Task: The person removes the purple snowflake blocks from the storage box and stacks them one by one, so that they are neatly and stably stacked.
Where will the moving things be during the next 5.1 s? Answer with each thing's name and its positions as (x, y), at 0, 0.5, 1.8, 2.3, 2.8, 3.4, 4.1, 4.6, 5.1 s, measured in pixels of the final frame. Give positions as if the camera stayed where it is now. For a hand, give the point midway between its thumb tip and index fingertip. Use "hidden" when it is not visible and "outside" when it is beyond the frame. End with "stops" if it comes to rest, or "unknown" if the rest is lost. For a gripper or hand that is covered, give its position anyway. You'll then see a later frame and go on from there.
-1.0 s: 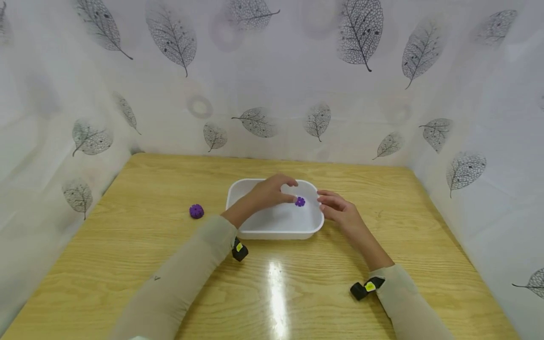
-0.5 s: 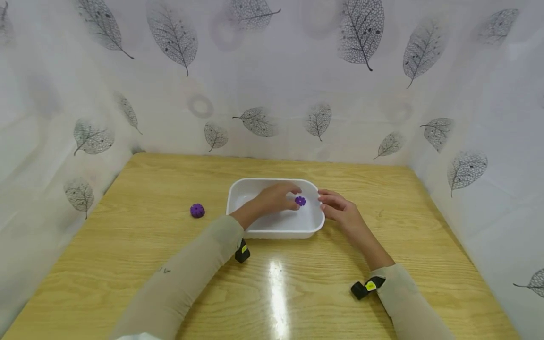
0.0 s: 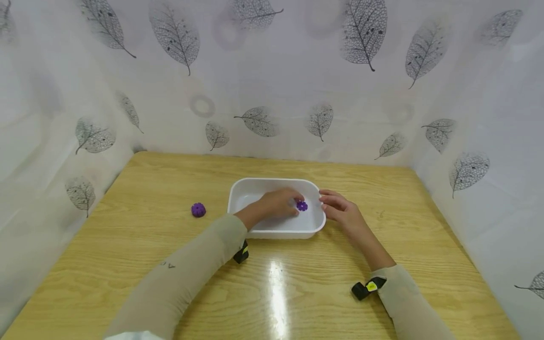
purple snowflake block: (302, 206) (302, 211) (302, 213) (306, 204) (293, 192) (248, 188) (212, 195) (197, 201) (196, 207)
left hand: (301, 208) (302, 211) (303, 214) (306, 207) (293, 193) (248, 190) (211, 195) (195, 201) (195, 206)

